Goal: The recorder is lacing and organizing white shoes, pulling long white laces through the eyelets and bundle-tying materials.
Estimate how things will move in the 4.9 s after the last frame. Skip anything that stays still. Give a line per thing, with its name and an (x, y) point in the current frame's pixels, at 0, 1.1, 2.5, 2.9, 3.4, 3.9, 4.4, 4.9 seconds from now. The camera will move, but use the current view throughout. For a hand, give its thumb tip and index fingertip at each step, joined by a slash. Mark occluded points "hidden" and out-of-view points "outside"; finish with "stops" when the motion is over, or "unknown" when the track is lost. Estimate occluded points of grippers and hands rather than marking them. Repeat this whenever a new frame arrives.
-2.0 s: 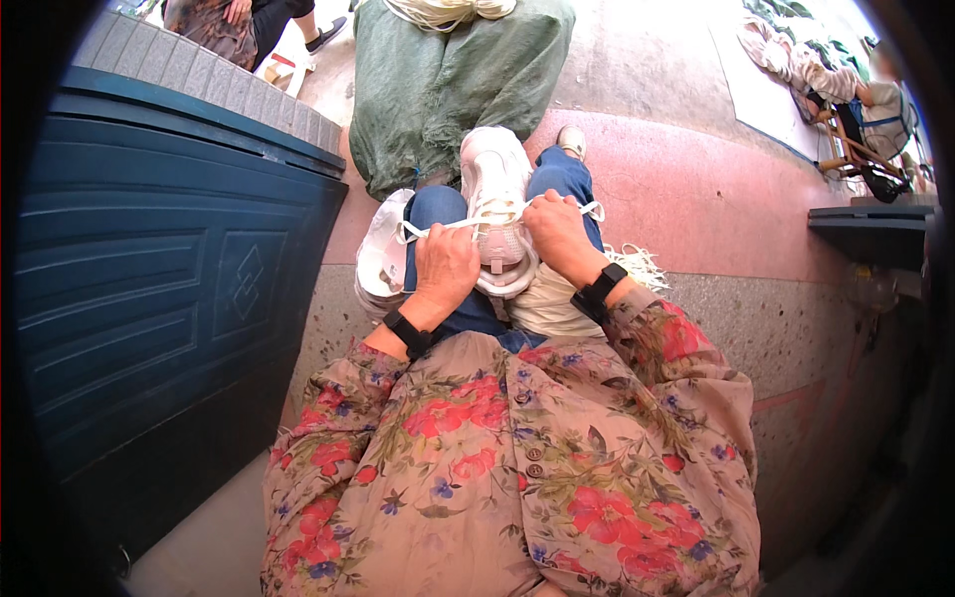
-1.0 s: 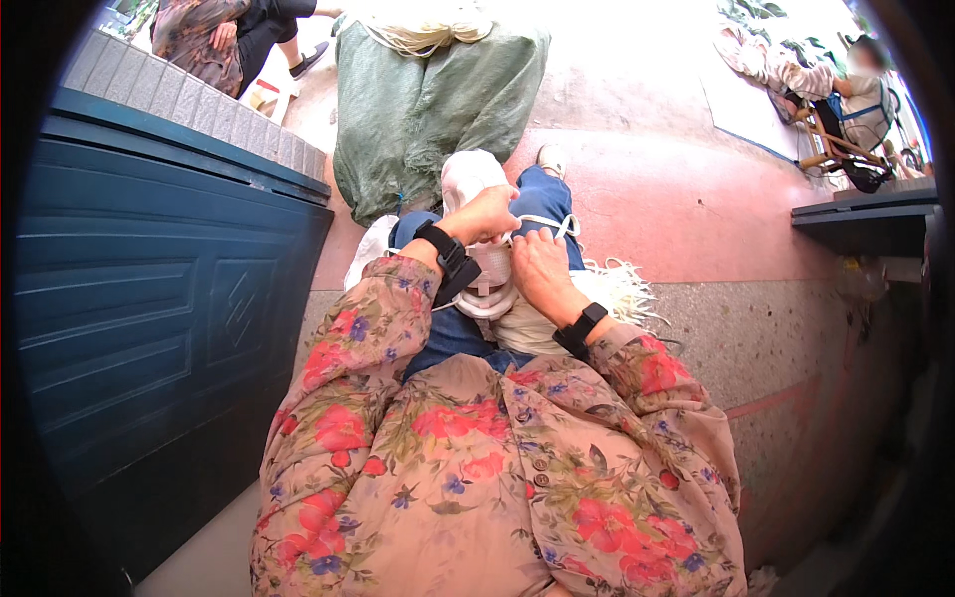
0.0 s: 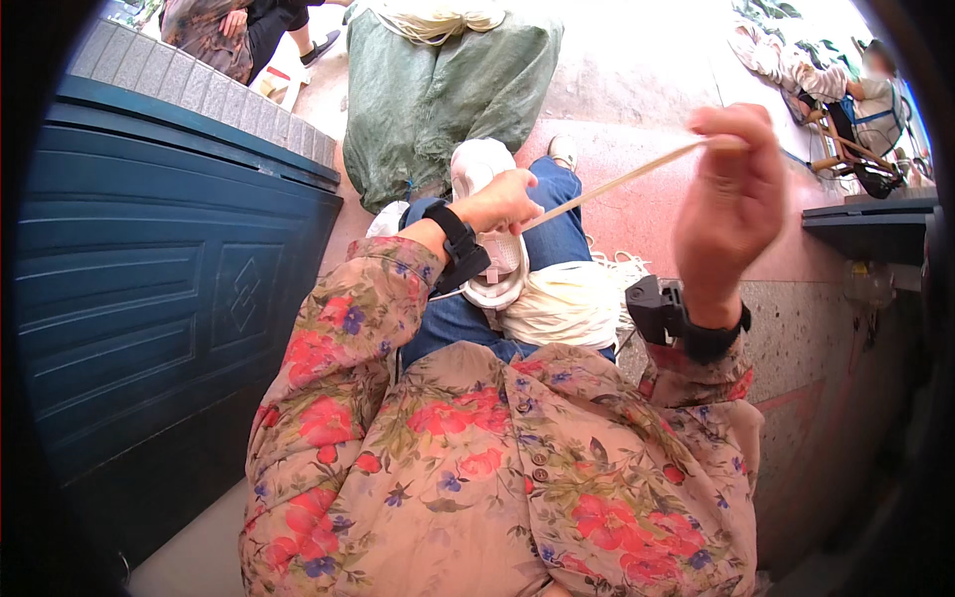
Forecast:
white sneaker upper: (491, 239) (490, 212) stops
white shoelace: (575, 201) (477, 226) (480, 222) (490, 235) (484, 233) (496, 233) (496, 225) (491, 231)
left hand: (534, 213)/(533, 188) (452, 226)/(454, 219) (285, 135)/(297, 128) (445, 252)/(444, 253) (461, 256)/(456, 258) (476, 258)/(478, 250) (471, 264)/(469, 256) (472, 273)/(468, 268)
right hand: (710, 131)/(703, 125) (486, 251)/(491, 252) (546, 239)/(545, 239) (539, 242)/(536, 239) (527, 243)/(528, 237) (533, 245)/(532, 241) (523, 243)/(520, 235) (523, 253)/(518, 248)

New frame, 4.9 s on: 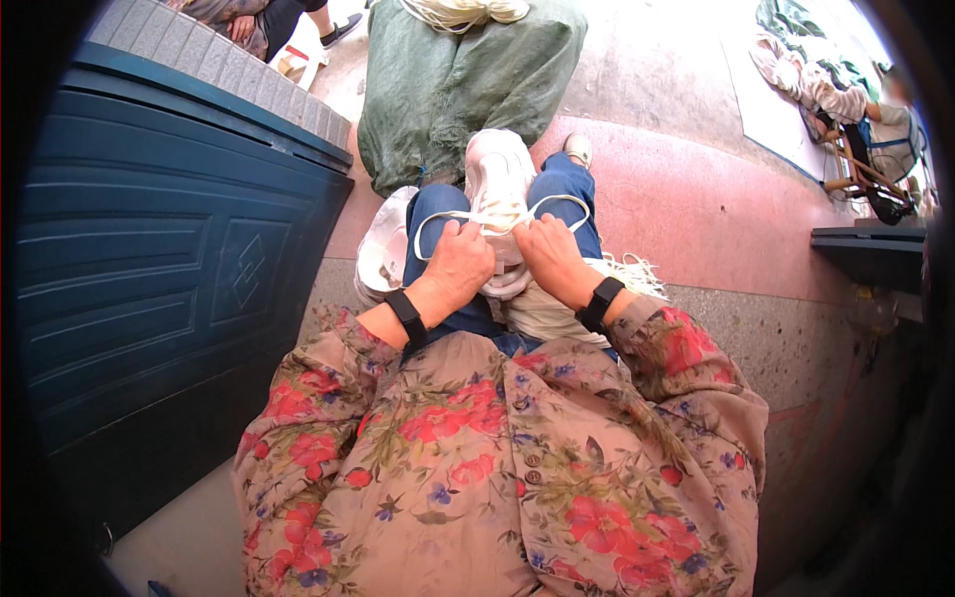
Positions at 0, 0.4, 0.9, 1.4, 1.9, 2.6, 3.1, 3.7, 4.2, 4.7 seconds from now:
white shoelace: (503, 219) (495, 223) (486, 214) (482, 216) (482, 216) (482, 216) hidden hidden hidden hidden
white sneaker upper: (385, 245) (391, 246) (396, 246) (399, 247) (409, 253) (463, 188) (503, 214) (510, 212) (498, 220) (501, 208)
white shoelace: hidden hidden hidden hidden hidden hidden hidden hidden (608, 208) (588, 224)
left hand: (480, 263)/(475, 258) (487, 250)/(488, 245) (502, 170)/(499, 170) (384, 261)/(371, 247) (389, 252)/(377, 248) (438, 223)/(423, 241) (412, 255)/(411, 266) (482, 292)/(486, 267) (481, 306)/(497, 280) (486, 286)/(511, 259)
right hand: (532, 246)/(527, 241) (528, 242)/(529, 240) (528, 179)/(529, 179) (581, 279)/(576, 267) (586, 283)/(585, 279) (450, 199)/(436, 193) (516, 192)/(497, 185) (554, 182)/(549, 191) (702, 195)/(693, 187) (530, 247)/(541, 229)

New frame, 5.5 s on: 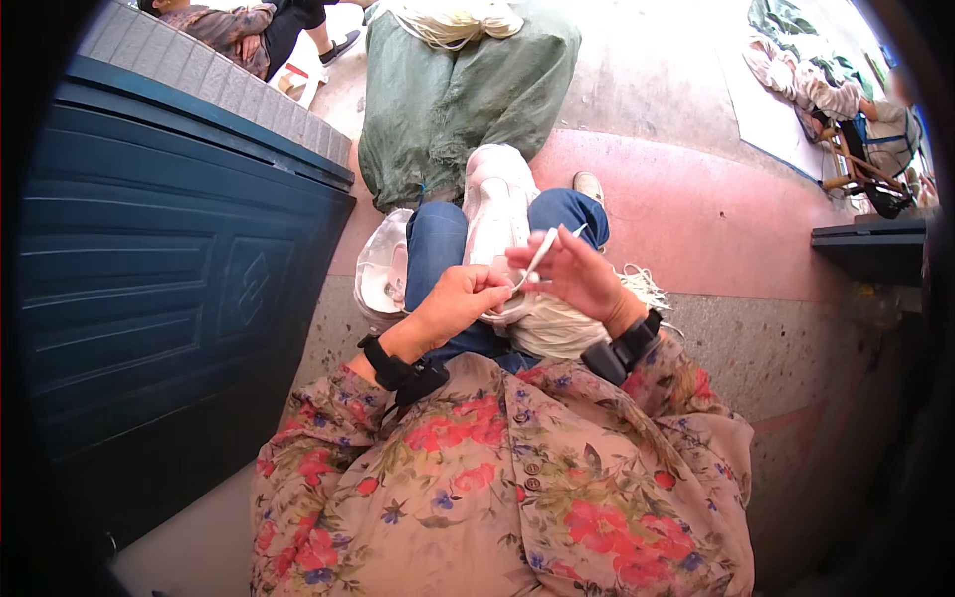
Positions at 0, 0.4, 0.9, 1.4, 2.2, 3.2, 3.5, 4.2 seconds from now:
white shoelace: (537, 257) (584, 227) (527, 217) (503, 216) (565, 233) (425, 230) (471, 226) (543, 196)
left hand: (509, 295)/(512, 294) (523, 265)/(529, 275) (495, 219)/(487, 215) (496, 216)/(492, 215) (478, 219)/(475, 218) (246, 214)/(244, 202) (436, 229)/(439, 220) (495, 225)/(497, 228)
right hand: (563, 230)/(527, 241) (687, 105)/(658, 104) (535, 219)/(535, 216) (515, 218)/(515, 219) (493, 224)/(487, 208) (695, 185)/(684, 182) (509, 239)/(517, 223) (593, 177)/(580, 178)

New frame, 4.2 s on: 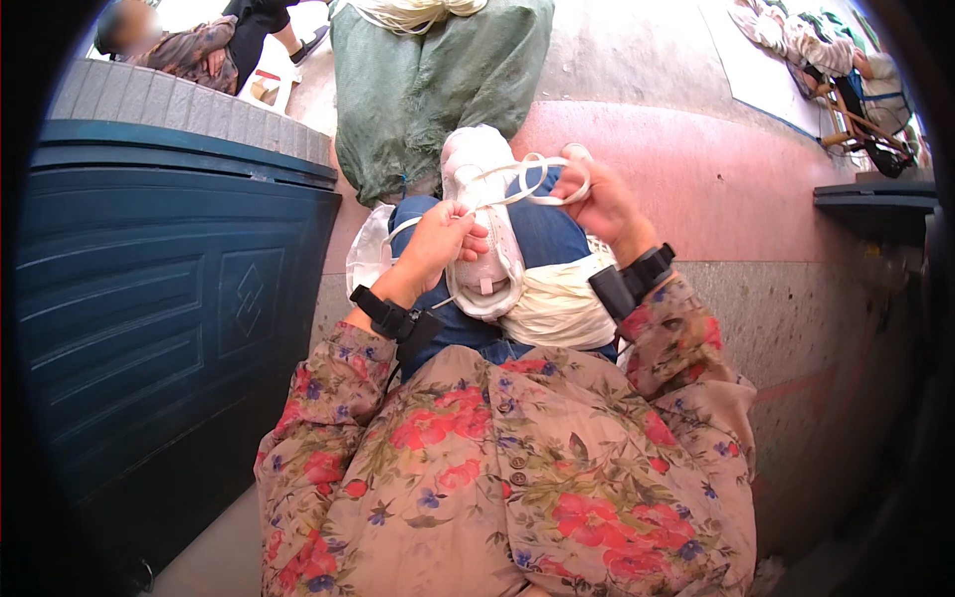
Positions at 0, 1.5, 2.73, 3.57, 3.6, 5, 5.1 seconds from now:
white shoelace: (519, 182) (507, 217) (409, 228) (407, 232) (409, 229) (648, 237) (623, 226)
left hand: (473, 218)/(476, 220) (470, 210)/(471, 212) (479, 204)/(481, 205) (491, 218)/(481, 218) (495, 219)/(481, 220) (476, 175)/(478, 166) (464, 188)/(465, 193)
right hand: (572, 157)/(557, 159) (518, 206)/(509, 199) (509, 202)/(512, 204) (505, 225)/(514, 216) (508, 223)/(516, 216) unknown

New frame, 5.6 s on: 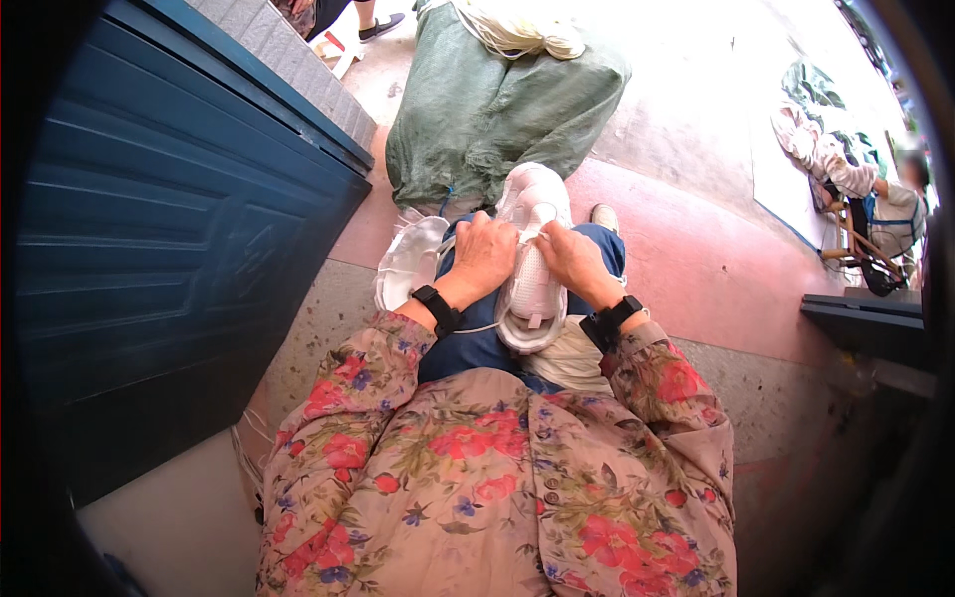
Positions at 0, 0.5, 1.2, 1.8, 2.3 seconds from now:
white shoelace: (528, 237) (540, 241) (573, 259) (597, 274) (543, 248)
left hand: (516, 240)/(511, 240) (515, 240)/(516, 240) (521, 256)/(513, 248) (517, 252)/(523, 243) (552, 287)/(555, 276)
right hand: (539, 243)/(545, 233) (553, 234)/(550, 239) (545, 291)/(535, 272) (533, 262)/(537, 262) (575, 290)/(573, 299)

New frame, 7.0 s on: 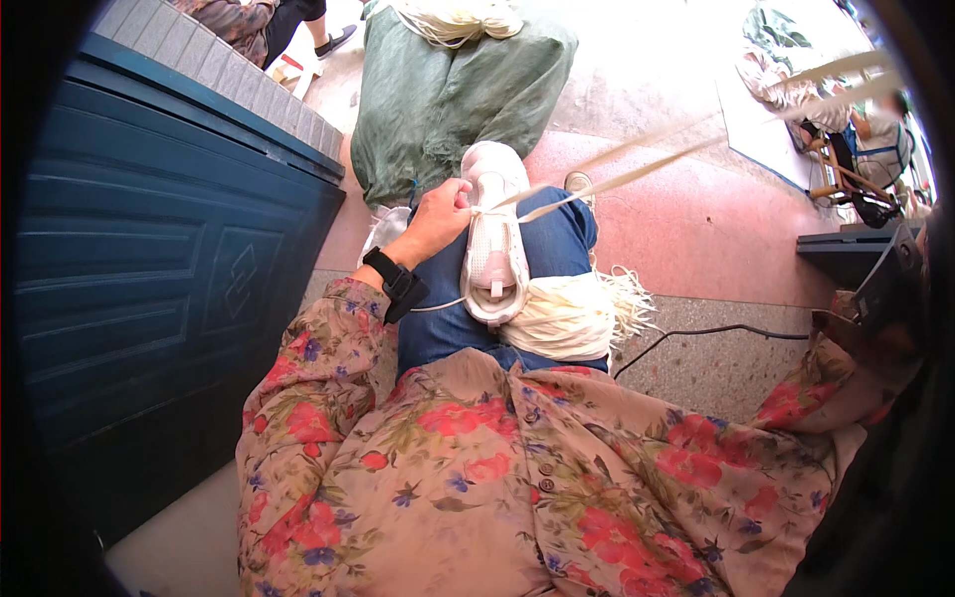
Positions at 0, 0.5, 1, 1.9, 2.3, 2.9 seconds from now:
white shoelace: (575, 187) (605, 144) (493, 206) (494, 221) (482, 223) (492, 222)
left hand: (474, 213)/(467, 192) (487, 245)/(482, 219) (166, 152)/(165, 165) (468, 238)/(468, 234) (462, 234)/(456, 236) (470, 228)/(462, 234)

